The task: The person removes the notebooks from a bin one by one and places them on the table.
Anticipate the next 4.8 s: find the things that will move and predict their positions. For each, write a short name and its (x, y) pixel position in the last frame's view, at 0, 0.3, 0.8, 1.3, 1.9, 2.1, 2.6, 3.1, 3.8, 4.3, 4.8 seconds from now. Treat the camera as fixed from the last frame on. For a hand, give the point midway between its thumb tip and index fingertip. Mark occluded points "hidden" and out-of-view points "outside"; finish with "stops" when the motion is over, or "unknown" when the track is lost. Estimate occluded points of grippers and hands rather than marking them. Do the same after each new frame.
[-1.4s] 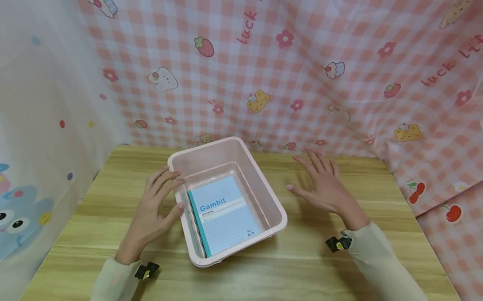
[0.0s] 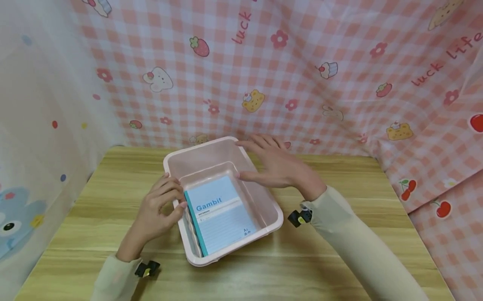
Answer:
light blue Gambit notebook: (220, 214) (220, 214) (220, 214) (220, 214) (220, 214) (220, 214) (218, 213) (220, 212) (221, 212) (224, 208) (223, 203)
right hand: (235, 158) (221, 164) (203, 172) (194, 180) (190, 188) (191, 193) (194, 199) (193, 194) (190, 190) (191, 192) (190, 185)

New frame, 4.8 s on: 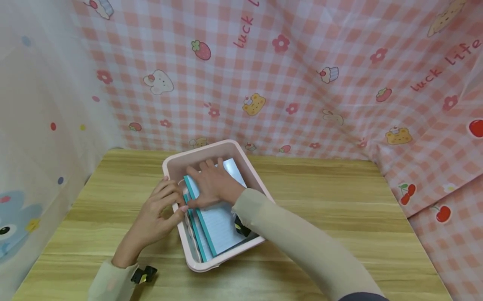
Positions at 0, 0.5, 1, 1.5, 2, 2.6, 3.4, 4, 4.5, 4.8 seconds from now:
light blue Gambit notebook: (223, 207) (221, 198) (224, 188) (236, 171) (256, 157) (292, 158) (301, 172) (299, 181) (297, 185) (296, 187)
right hand: (189, 188) (189, 176) (192, 158) (202, 136) (226, 120) (266, 124) (275, 144) (273, 155) (270, 163) (269, 163)

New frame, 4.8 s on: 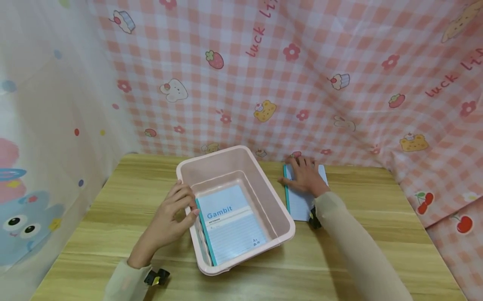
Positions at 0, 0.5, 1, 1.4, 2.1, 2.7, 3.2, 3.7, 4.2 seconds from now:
right hand: (280, 168) (280, 165) (278, 158) (272, 152) (242, 151) (217, 168) (206, 184) (200, 193) (200, 199)

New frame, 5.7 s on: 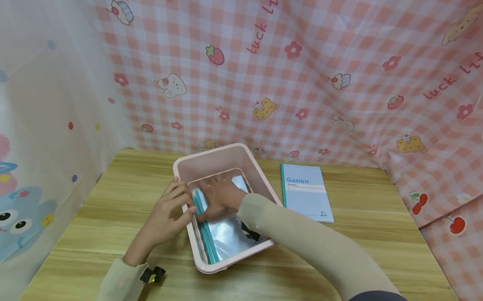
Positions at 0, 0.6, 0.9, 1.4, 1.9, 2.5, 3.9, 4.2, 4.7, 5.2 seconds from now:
light blue Gambit notebook: (230, 218) (231, 209) (232, 206) (232, 198) (237, 183) (253, 170) (347, 182) (353, 190) (360, 193) (353, 195)
right hand: (199, 197) (199, 191) (198, 185) (198, 172) (203, 158) (218, 132) (313, 152) (320, 157) (328, 164) (321, 169)

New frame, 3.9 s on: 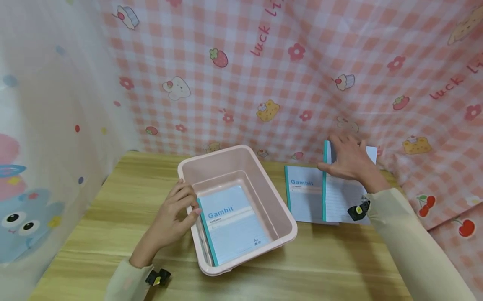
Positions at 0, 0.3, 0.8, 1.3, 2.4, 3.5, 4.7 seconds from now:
light blue Gambit notebook: (352, 184) (358, 192) (366, 195) (358, 197) stops
right hand: (317, 154) (324, 158) (332, 166) (325, 171) (317, 168) (287, 161) (229, 160)

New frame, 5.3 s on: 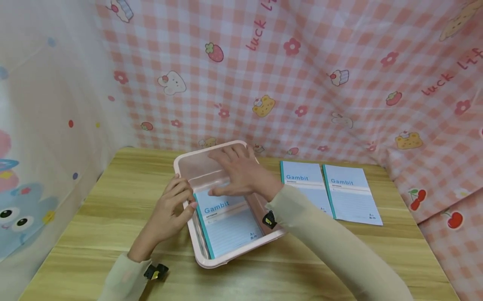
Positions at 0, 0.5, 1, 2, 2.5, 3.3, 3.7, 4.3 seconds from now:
light blue Gambit notebook: (228, 218) (228, 218) (228, 218) (228, 217) (228, 216) (231, 213) (232, 208) (233, 201)
right hand: (209, 172) (200, 184) (198, 190) (201, 200) (200, 196) (201, 194) (200, 189) (201, 178)

